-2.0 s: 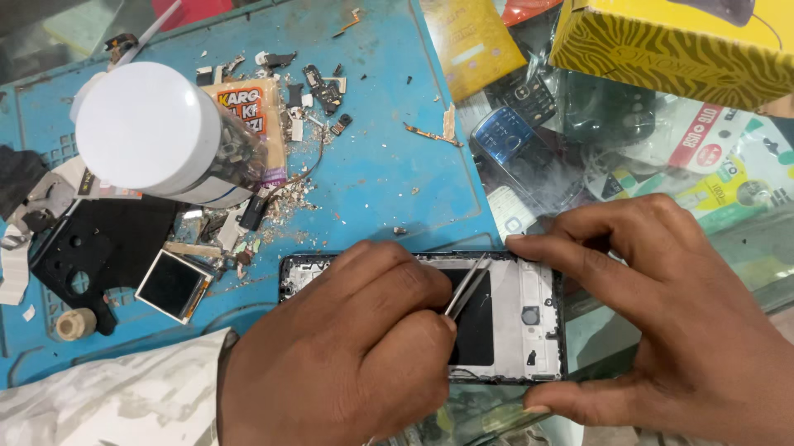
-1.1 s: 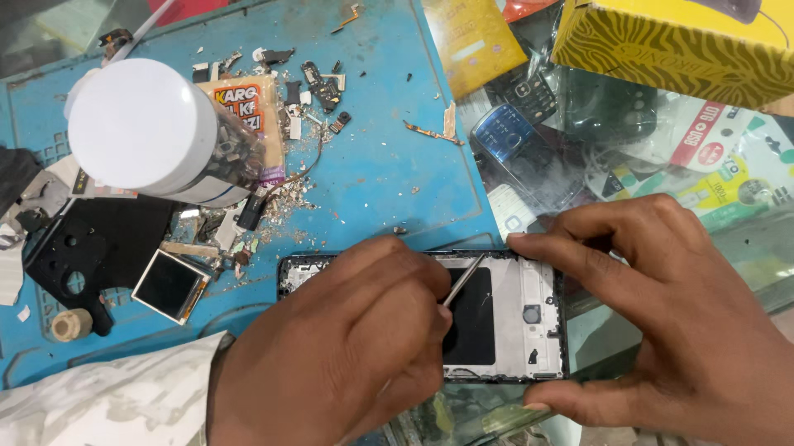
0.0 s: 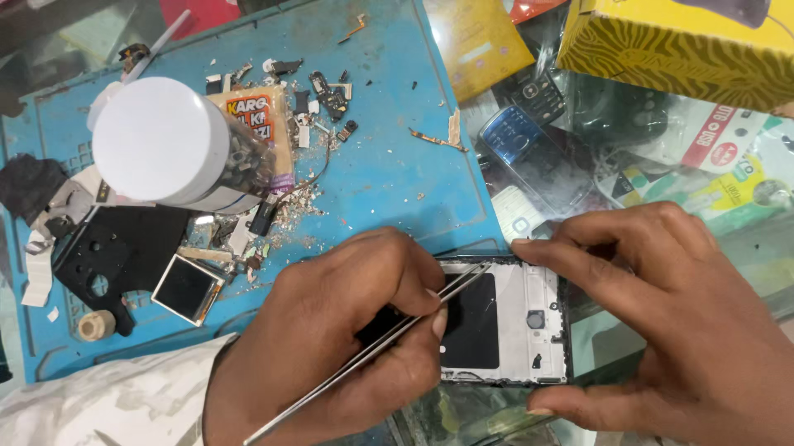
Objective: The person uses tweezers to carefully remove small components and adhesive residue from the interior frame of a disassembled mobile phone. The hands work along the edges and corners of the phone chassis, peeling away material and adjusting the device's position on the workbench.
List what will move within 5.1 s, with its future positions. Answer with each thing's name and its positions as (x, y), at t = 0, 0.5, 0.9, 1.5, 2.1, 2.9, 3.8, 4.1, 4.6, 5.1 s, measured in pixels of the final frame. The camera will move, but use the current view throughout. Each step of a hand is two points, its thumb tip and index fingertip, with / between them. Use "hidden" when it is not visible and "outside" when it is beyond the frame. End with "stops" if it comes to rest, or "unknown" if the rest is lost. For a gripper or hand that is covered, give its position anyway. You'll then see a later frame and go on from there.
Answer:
metal tweezers: (372, 349) (385, 352) (366, 351) (347, 337) (408, 360) (472, 305) (387, 349) (468, 299) stops
disassembled smartphone frame: (462, 322) (460, 323) (459, 323) (455, 323) (469, 326) (483, 322) (466, 322) (475, 321) stops
left hand: (429, 342)/(416, 313) (434, 359)/(415, 318) (419, 341)/(396, 312) (417, 321)/(393, 296) (441, 364)/(437, 320) (448, 380)/(442, 352) (436, 340)/(429, 308) (444, 345)/(429, 325) (448, 398)/(447, 355) (458, 358)/(442, 333)

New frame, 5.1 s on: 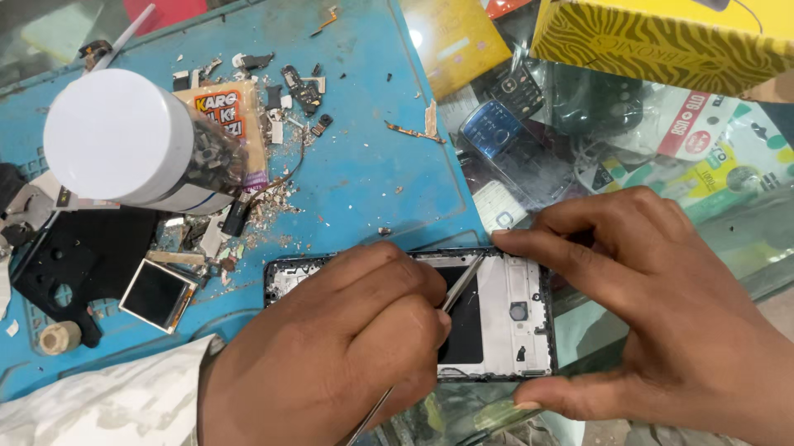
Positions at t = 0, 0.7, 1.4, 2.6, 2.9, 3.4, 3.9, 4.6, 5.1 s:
metal tweezers: (452, 296) (455, 297) (342, 321) (342, 331) (369, 353) (373, 356) (372, 360) (358, 360) (346, 361)
disassembled smartphone frame: (462, 317) (463, 319) (435, 316) (441, 317) (448, 317) (454, 324) (455, 333) stops
left hand: (442, 354)/(424, 328) (425, 375)/(423, 333) (403, 286)/(382, 266) (426, 296)/(394, 280) (422, 348)/(413, 299) (425, 330)/(401, 310) (429, 350)/(403, 317) (416, 330)/(385, 316) (410, 335)/(388, 316)
right hand: (526, 397)/(513, 241) (528, 396)/(513, 242) (528, 398)/(512, 238) (528, 401)/(511, 239) (527, 400)/(517, 230) (525, 409)/(502, 248) (529, 422)/(511, 253) (518, 418)/(511, 255) (520, 420)/(511, 256)

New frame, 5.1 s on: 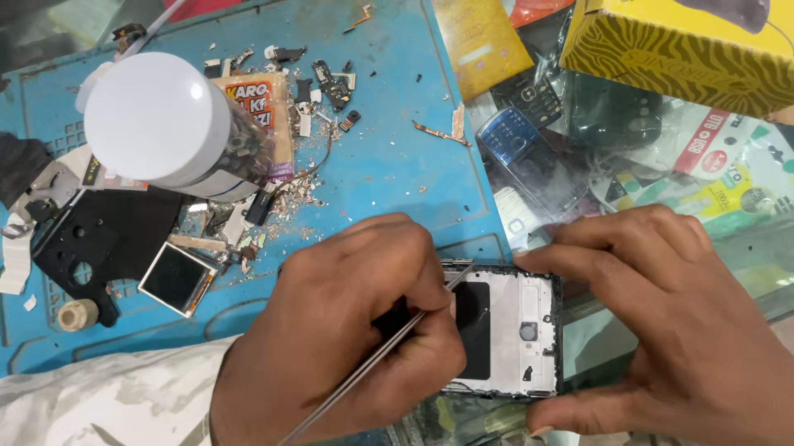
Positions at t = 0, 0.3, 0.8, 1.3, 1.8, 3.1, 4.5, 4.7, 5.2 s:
metal tweezers: (378, 354) (379, 356) (375, 351) (389, 351) (396, 357) (362, 361) (345, 354) (353, 355) (343, 351)
left hand: (441, 332)/(422, 312) (450, 339)/(431, 319) (444, 337)/(419, 315) (450, 336)/(434, 311) (470, 318)/(452, 303) (434, 339)/(402, 319) (423, 331)/(399, 319) (439, 335)/(414, 321) (440, 328)/(412, 306)
right hand: (537, 424)/(537, 260) (547, 423)/(536, 261) (546, 420)/(531, 260) (546, 418)/(529, 261) (544, 417)/(525, 264) (537, 386)/(527, 251) (553, 392)/(537, 254) stops

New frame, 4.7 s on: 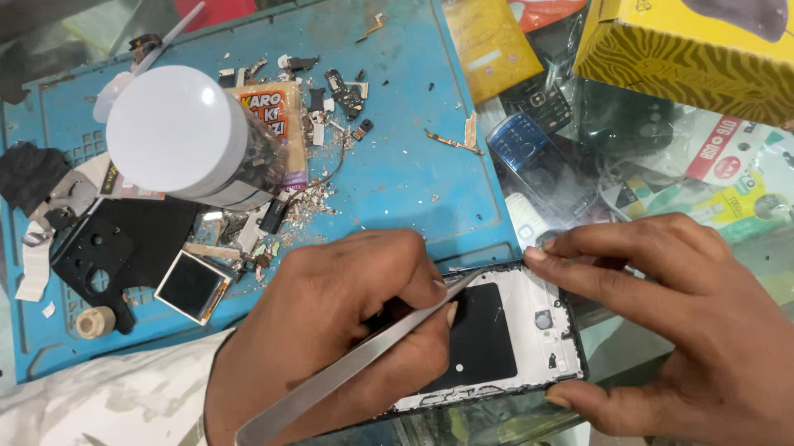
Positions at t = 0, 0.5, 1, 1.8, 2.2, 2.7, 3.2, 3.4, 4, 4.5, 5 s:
metal tweezers: (360, 358) (350, 354) (368, 354) (374, 338) (357, 342) (377, 347) (379, 341) (377, 327) (368, 330) (385, 335) (385, 318)
left hand: (446, 338)/(420, 324) (447, 331)/(419, 309) (449, 329)/(426, 317) (473, 323)/(449, 308) (453, 324)/(433, 305) (460, 327)/(444, 307) (467, 323)/(457, 305) (472, 313)/(459, 292) (464, 315)/(450, 294) (475, 322)/(463, 302) (481, 311)/(463, 290)

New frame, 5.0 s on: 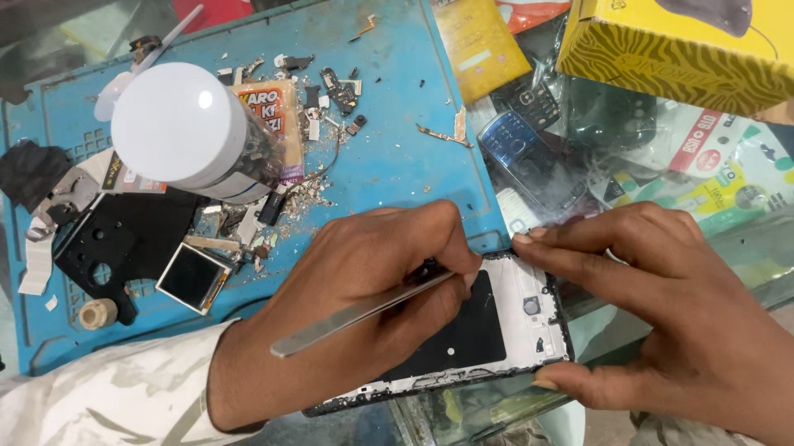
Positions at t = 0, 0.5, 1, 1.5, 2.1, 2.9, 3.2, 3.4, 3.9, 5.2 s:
metal tweezers: (377, 304) (374, 321) (373, 316) (342, 325) (428, 424) (450, 426) (432, 404) (400, 380) (391, 355) (399, 351)
disassembled smartphone frame: (457, 334) (461, 339) (466, 337) (463, 335) (466, 301) (466, 301) (466, 301) (473, 311) (474, 302) (403, 216)
left hand: (469, 295)/(452, 275) (467, 307)/(456, 282) (471, 301)/(450, 275) (458, 293)/(439, 272) (476, 422)/(466, 382) outside/(449, 417) (491, 411)/(455, 381) (493, 384)/(448, 358) (456, 336)/(444, 309) (469, 337)/(449, 308)
right hand: (552, 379)/(531, 249) (554, 382)/(530, 251) (550, 379)/(527, 247) (549, 384)/(528, 248) (535, 400)/(547, 297) (564, 353)/(581, 324) (506, 409)/(519, 244) (513, 405)/(533, 245) (461, 394)/(527, 259) (438, 405)/(502, 313)

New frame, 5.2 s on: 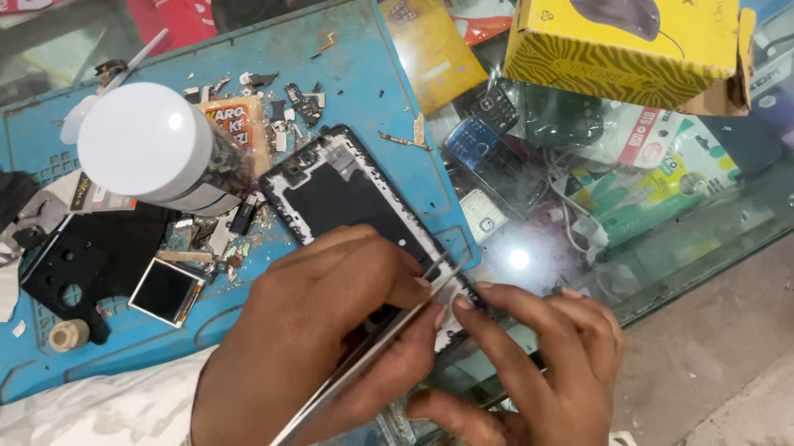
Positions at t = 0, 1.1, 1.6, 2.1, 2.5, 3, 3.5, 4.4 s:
metal tweezers: (368, 352) (375, 367) (376, 367) (374, 359) (365, 355) (370, 359) (370, 367) (352, 349)
disassembled smartphone frame: (372, 225) (364, 233) (367, 234) (364, 233) (365, 231) (357, 235) (361, 237) (354, 223)
left hand: (434, 333)/(414, 307) (422, 350)/(394, 336) (422, 362)/(400, 342) (421, 348)/(392, 332) (416, 338)/(389, 318) (420, 353)/(385, 337) (420, 368)/(390, 343) (405, 316)/(377, 308)
right hand: (418, 405)/(472, 310) (450, 437)/(456, 335) (470, 410)/(462, 337) (482, 415)/(461, 339) (460, 425)/(458, 335) (467, 377)/(451, 334) (475, 378)/(454, 334) (472, 381)/(458, 345)

